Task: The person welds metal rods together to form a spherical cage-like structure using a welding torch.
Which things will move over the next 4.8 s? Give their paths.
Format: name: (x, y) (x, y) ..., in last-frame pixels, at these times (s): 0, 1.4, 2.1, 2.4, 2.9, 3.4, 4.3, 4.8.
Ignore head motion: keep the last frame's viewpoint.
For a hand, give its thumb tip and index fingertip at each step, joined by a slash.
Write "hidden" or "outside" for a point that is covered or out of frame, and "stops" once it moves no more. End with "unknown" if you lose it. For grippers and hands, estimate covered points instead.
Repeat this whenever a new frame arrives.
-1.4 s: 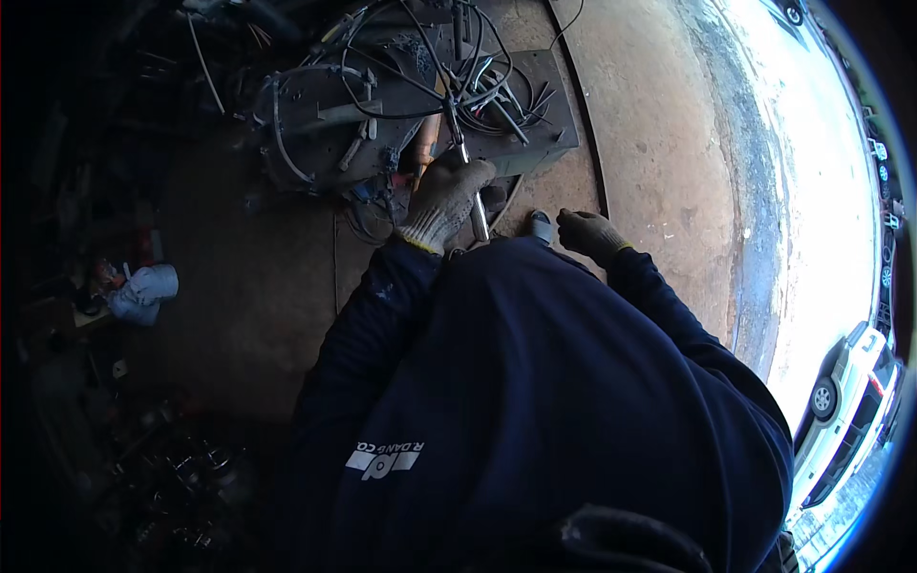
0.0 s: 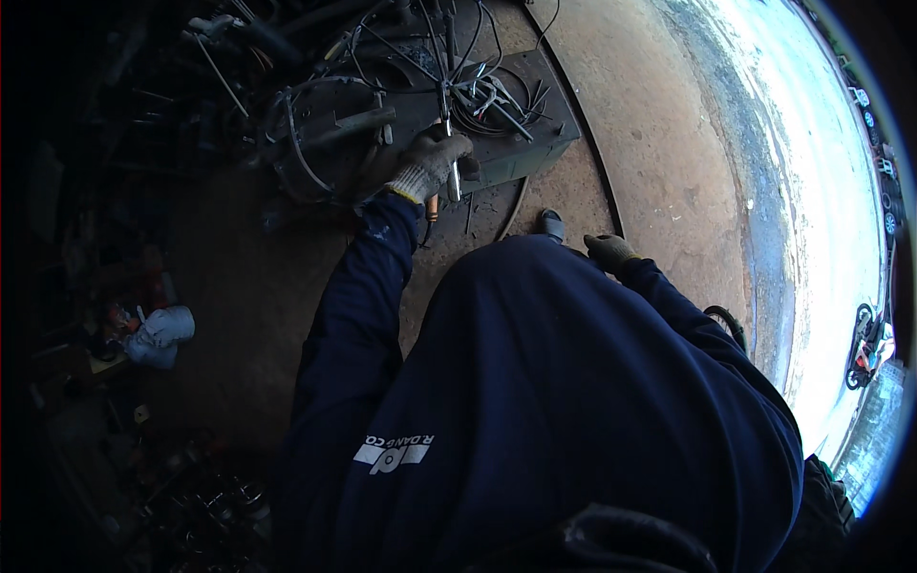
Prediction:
curved metal rod cage: (427, 40) (428, 45) (392, 6) outside outside outside (364, 105) (352, 228)
silver locking pliers: (450, 146) (456, 153) (431, 119) (398, 100) (390, 92) (397, 95) (424, 207) (428, 301)
left hand: (466, 143)/(468, 152) (473, 149)/(472, 153) (447, 111)/(449, 114) (413, 85)/(419, 96) (406, 81)/(412, 94) (415, 88)/(419, 100) (437, 223)/(424, 216) (441, 308)/(425, 285)
right hand: (585, 238)/(590, 251) (573, 238)/(581, 246) (578, 243)/(585, 253) (580, 242)/(586, 254) (577, 243)/(585, 251) (578, 243)/(586, 252) outside (270, 24)/(271, 15)

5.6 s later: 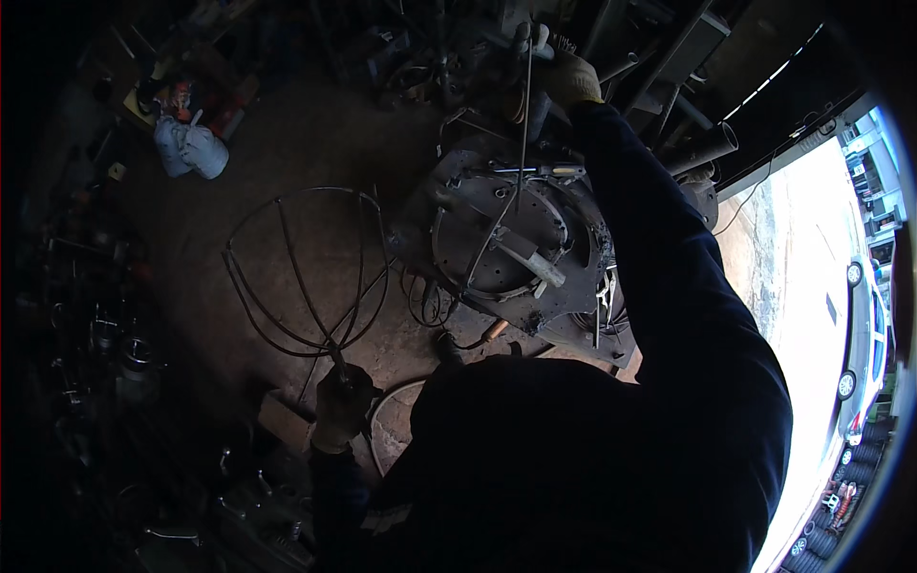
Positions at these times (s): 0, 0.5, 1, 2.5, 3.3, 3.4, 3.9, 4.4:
curved metal rod cage: (308, 269) (292, 223) (262, 234) (190, 323) (433, 328) (485, 322) (588, 268) (598, 248)
silver locking pliers: (340, 367) (312, 320) (292, 332) (248, 399) (397, 433) (435, 424) (535, 376) (548, 352)
black welding electrode holder with rod: (536, 83) (556, 11) (511, 2) (383, 272) (602, 532) (612, 523) (660, 462) (653, 442)
left hand: (372, 384)/(366, 382) (341, 337)/(340, 335) (323, 337)/(326, 339) (262, 403)/(270, 395) (416, 449)/(420, 439) (452, 440)/(454, 433) (546, 391)/(547, 381) (562, 364)/(561, 360)
right hand: (528, 63)/(544, 55) outside outside (393, 257)/(375, 250) (570, 527)/(590, 509) (582, 518)/(603, 499) (633, 465)/(641, 452) (626, 447)/(633, 440)

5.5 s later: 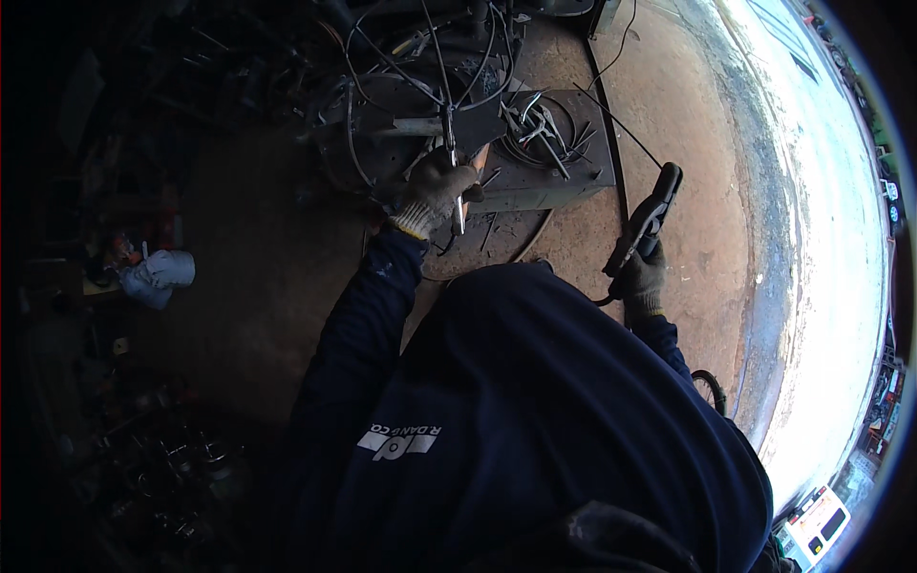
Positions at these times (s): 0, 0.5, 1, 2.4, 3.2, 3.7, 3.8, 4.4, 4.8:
curved metal rod cage: (430, 50) (429, 47) (424, 62) (416, 89) (407, 82) (414, 89) (413, 90) stops
silver locking pliers: (453, 165) (451, 164) (444, 171) (439, 193) (434, 187) (438, 197) (437, 198) stops
black welding electrode holder with rod: (646, 218) (642, 216) (623, 195) (598, 148) (597, 143) (590, 143) (592, 141) (602, 146) (586, 144)
left hand: (474, 170)/(475, 171) (469, 170)/(471, 169) (466, 181)/(464, 177) (458, 198)/(459, 194) (453, 190)/(454, 189) (459, 201)/(462, 198) (461, 203)/(463, 200) (460, 206)/(462, 205) (458, 210)/(461, 208)
right hand: (625, 240)/(631, 231) (620, 239)/(627, 228) (609, 218)/(613, 210) (600, 171)/(599, 172) (597, 165)/(595, 165) (593, 166)/(592, 166) (592, 167)/(589, 166) (600, 169)/(597, 165) (587, 167)/(587, 167)

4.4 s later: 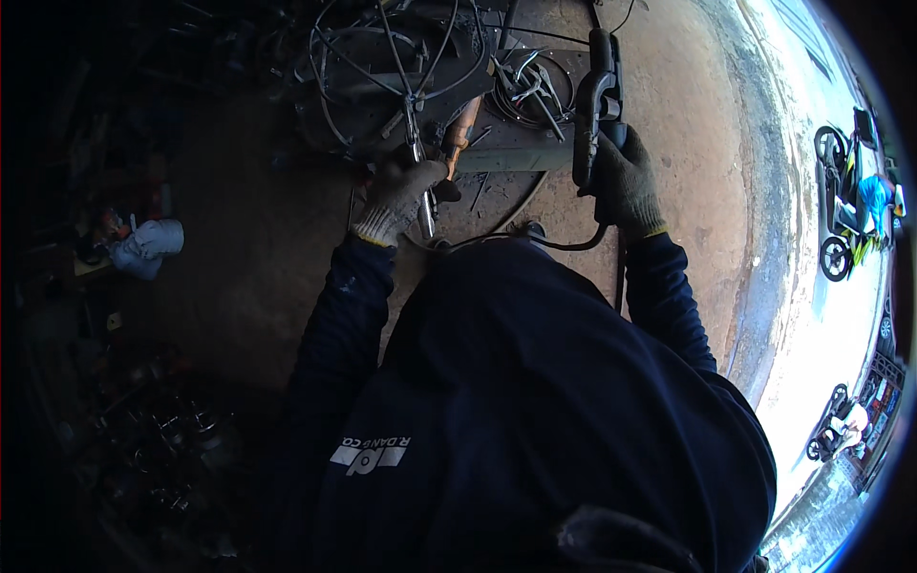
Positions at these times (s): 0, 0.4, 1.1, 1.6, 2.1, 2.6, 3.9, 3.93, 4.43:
silver locking pliers: (418, 162) (416, 163) (414, 164) (429, 157) (431, 149) stops
black welding electrode holder with rod: (599, 106) (580, 103) (617, 107) (636, 220) (627, 255) (621, 253) (614, 251) (614, 252) (634, 221)
left hand: (440, 165)/(443, 164) (438, 169)/(442, 167) (431, 172)/(433, 168) (445, 162)/(444, 162) (450, 152)/(449, 156) (452, 144)/(448, 142) (447, 144)/(443, 144) (447, 144)/(443, 144) (427, 127)/(444, 132)
right hand: (595, 131)/(592, 126) (581, 128)/(581, 128) (607, 128)/(598, 125) (607, 240)/(612, 213) (598, 274)/(604, 247) (595, 275)/(599, 246) (589, 275)/(595, 247) (589, 275)/(595, 247) (630, 249)/(597, 239)

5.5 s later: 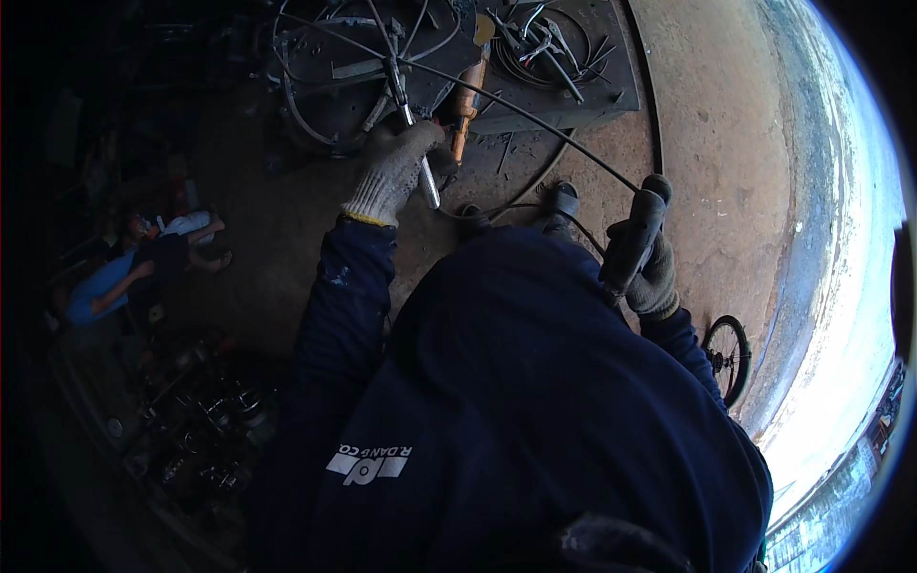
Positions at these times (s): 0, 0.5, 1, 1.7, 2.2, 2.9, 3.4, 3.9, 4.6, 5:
black welding electrode holder with rod: (638, 235) (640, 231) (647, 233) (643, 230) (642, 229) (667, 191) (643, 236) stops
right hand: (606, 262)/(614, 229) (610, 262)/(616, 229) (615, 264)/(621, 224) (609, 268)/(619, 220) (609, 266)/(619, 220) (662, 226)/(625, 216) (611, 258)/(621, 222) stops

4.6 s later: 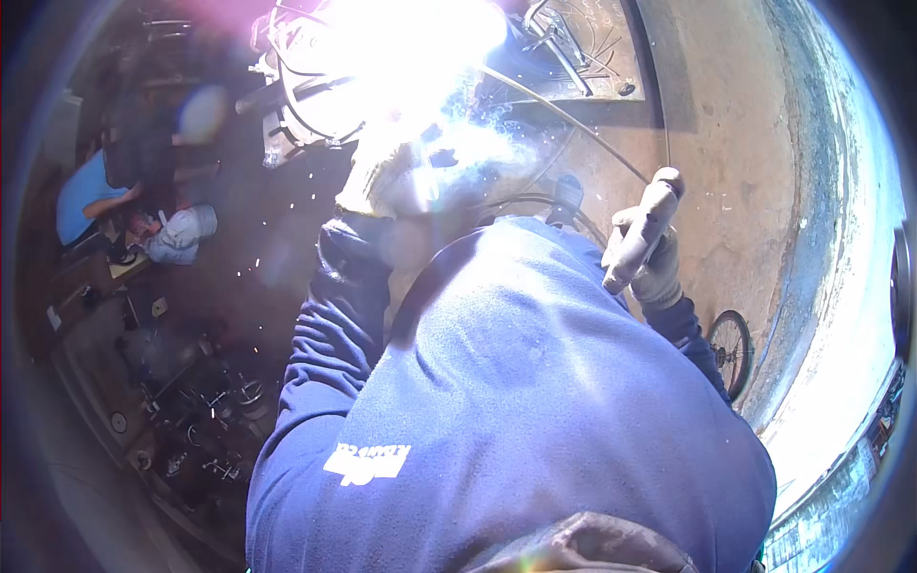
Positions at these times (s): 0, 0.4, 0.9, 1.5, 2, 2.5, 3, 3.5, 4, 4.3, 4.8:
black welding electrode holder with rod: (645, 229) (640, 227) (638, 223) (655, 191) (664, 190) (640, 219) (639, 218) (637, 215) (668, 213) (649, 212) (638, 215)
right hand: (609, 249)/(618, 217) (609, 253)/(620, 219) (610, 247)/(617, 217) (634, 233)/(618, 210) (644, 218)/(624, 204) (611, 247)/(619, 215) (609, 246)/(615, 217) (607, 244)/(614, 215) (627, 241)/(623, 209) (615, 245)/(620, 209) (609, 245)/(616, 213)

